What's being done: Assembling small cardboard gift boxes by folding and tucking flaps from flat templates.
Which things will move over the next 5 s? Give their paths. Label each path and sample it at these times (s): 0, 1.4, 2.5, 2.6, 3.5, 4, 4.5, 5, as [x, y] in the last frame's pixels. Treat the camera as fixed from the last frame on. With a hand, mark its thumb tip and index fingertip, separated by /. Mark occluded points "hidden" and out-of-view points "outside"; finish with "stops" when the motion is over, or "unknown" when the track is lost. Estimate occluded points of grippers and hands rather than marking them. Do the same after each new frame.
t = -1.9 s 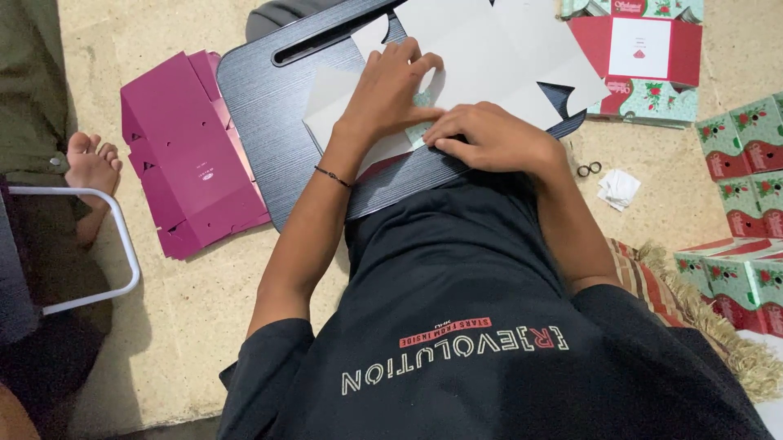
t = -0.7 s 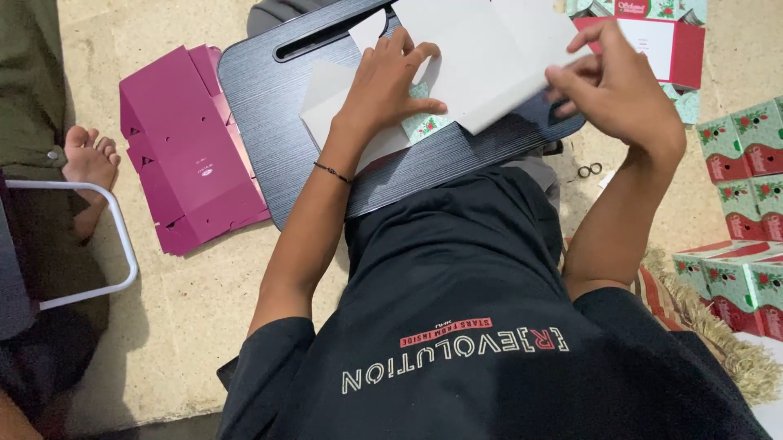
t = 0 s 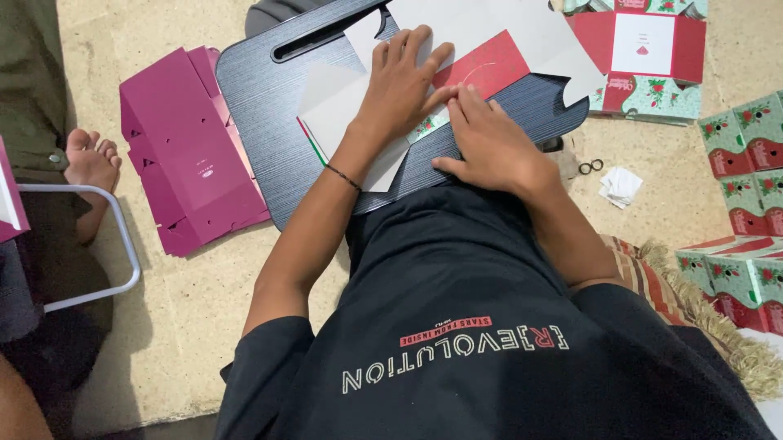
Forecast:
red and mint-green cardboard gift box: [450, 64] [450, 63] [431, 61] [431, 61] [428, 64] [402, 77] stops
left hand: [459, 87]/[446, 50] [453, 143]/[446, 84] [451, 147]/[437, 94] [450, 147]/[436, 96] [450, 149]/[439, 102] [446, 148]/[430, 95] stops
right hand: [432, 165]/[447, 108] [433, 152]/[420, 152] [443, 85]/[471, 65] [472, 63]/[470, 59] [466, 69]/[468, 36] [474, 105]/[465, 68] [530, 30]/[526, 11] [485, 97]/[521, 47]

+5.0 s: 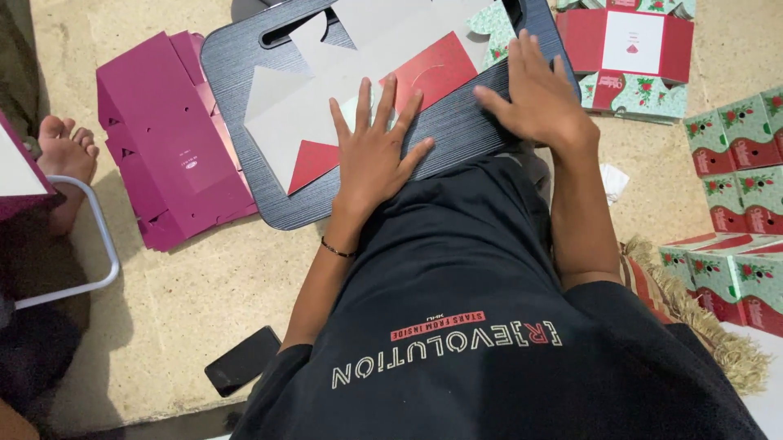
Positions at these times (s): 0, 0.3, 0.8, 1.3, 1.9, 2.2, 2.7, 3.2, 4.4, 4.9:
red and mint-green cardboard gift box: [391, 65] [392, 66] [393, 66] [391, 67] [396, 50] [372, 78] [371, 76] [362, 77] [371, 71] [369, 67]
left hand: [434, 141]/[420, 89] [433, 143]/[420, 90] [433, 142]/[420, 91] [436, 151]/[422, 95] outside [323, 435]/[357, 418] outside/[380, 414] outside/[501, 399] [440, 159]/[400, 105] [392, 134]/[397, 99]
right hand: [476, 91]/[513, 40] [445, 124]/[477, 63] [468, 100]/[496, 52] [487, 63]/[521, 21] [526, 30]/[546, 35] [479, 117]/[504, 122] [498, 101]/[506, 98] [493, 103]/[498, 100] [502, 85]/[491, 81] [428, 145]/[422, 144]

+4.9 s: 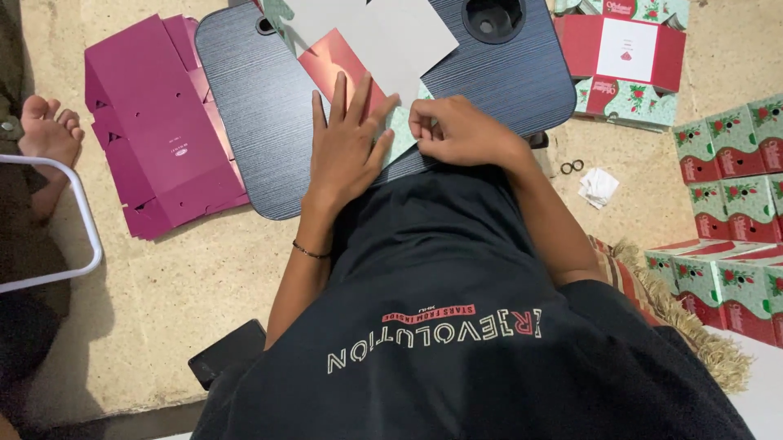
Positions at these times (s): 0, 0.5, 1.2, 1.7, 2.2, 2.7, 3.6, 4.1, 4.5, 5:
red and mint-green cardboard gift box: [371, 61] [371, 61] [374, 62] [380, 61] [381, 61] [385, 61] [418, 70] [419, 77] [413, 84] [407, 87]
left hand: [390, 130]/[397, 95] [394, 136]/[405, 107] [390, 136]/[412, 122] [380, 139]/[411, 129] [395, 119]/[401, 99] [421, 121]/[384, 71] [415, 139]/[403, 81] [429, 160]/[417, 93] [421, 196]/[398, 167] [403, 197]/[395, 172]
right hand: [426, 142]/[421, 141] [446, 98]/[425, 84] [425, 102]/[449, 98] [423, 128]/[458, 106] [417, 119]/[455, 114] [423, 102]/[462, 109] [408, 109]/[435, 126] [435, 78]/[459, 73] [427, 93]/[440, 57] [412, 121]/[418, 75]

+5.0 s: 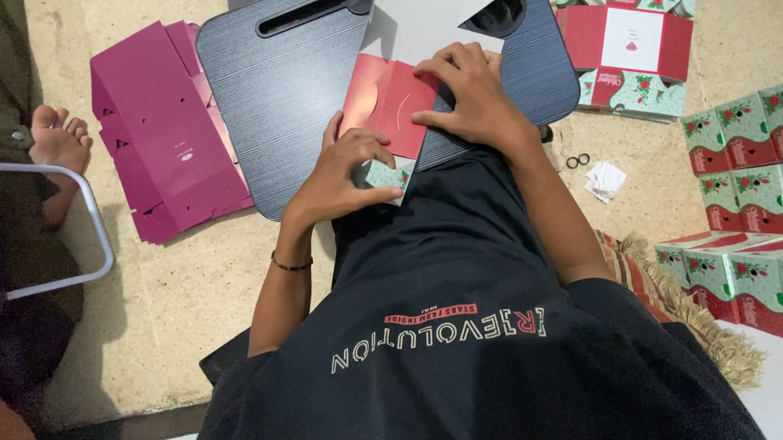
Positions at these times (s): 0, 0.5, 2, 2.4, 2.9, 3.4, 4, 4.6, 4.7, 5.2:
red and mint-green cardboard gift box: [404, 86] [401, 85] [393, 79] [392, 80] [390, 81] [393, 77] [395, 72] [393, 81] stops
left hand: [402, 196]/[394, 172] [384, 158]/[402, 134] [360, 151]/[374, 108] [378, 144]/[366, 97] [379, 146]/[379, 113] [370, 147]/[376, 118] [420, 151]/[396, 91] [397, 151]/[385, 114] stops
right hand: [411, 120]/[415, 73] [425, 91]/[420, 67] [399, 105]/[413, 65] [397, 110]/[406, 65] [406, 98]/[410, 50] [405, 115]/[429, 51] [430, 79]/[465, 31] [441, 114]/[468, 75] [454, 124]/[482, 64] [446, 91]/[460, 30]

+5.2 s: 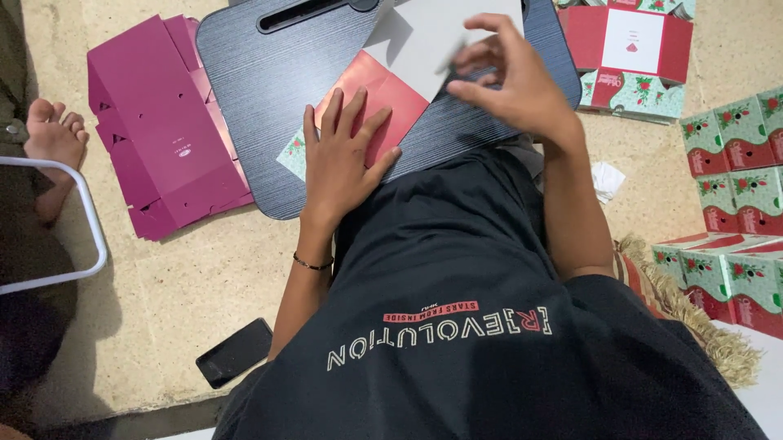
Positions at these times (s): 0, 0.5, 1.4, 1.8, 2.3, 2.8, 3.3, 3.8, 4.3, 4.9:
red and mint-green cardboard gift box: [396, 79] [396, 80] [378, 103] [376, 103] [377, 106] [371, 111] [372, 100] stops
left hand: [399, 149]/[387, 111] [400, 150]/[388, 110] [384, 100]/[342, 54] [404, 97]/[391, 61] [400, 102]/[382, 89] [397, 94]/[373, 93] [405, 102]/[383, 84] [408, 96]/[383, 75] stops
right hand: [450, 89]/[465, 28] [435, 126]/[445, 68] [409, 164]/[415, 112] [410, 156]/[415, 107] [431, 150]/[428, 103] [481, 103]/[499, 62] [436, 112]/[457, 61] [428, 110]/[459, 42] [428, 109]/[463, 41] [414, 141]/[454, 64]

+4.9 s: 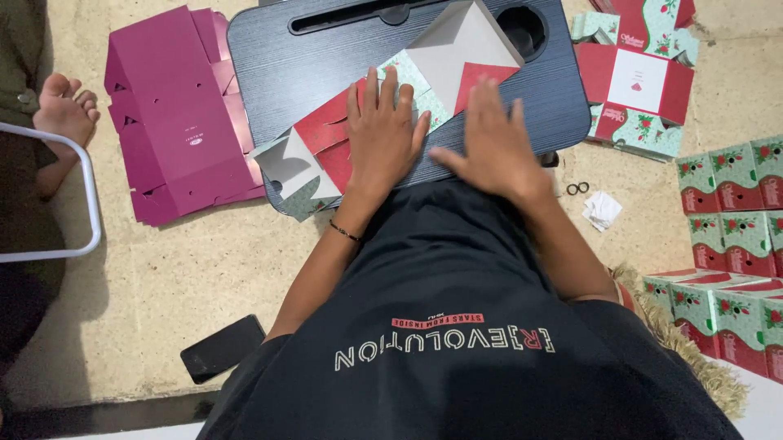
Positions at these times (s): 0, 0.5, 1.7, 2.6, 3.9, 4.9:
red and mint-green cardboard gift box: [389, 108] [389, 105] [431, 95] [434, 86] [424, 78] [423, 81]
left hand: [428, 113]/[404, 88] [425, 112]/[404, 86] [341, 127]/[344, 123] [393, 121]/[396, 121] [393, 116]/[411, 87] [400, 105]/[401, 104]
right hand: [427, 154]/[472, 84] [422, 155]/[458, 88] [393, 101]/[401, 110] [425, 93]/[436, 66] [479, 51]/[484, 41] [459, 126]/[454, 125]

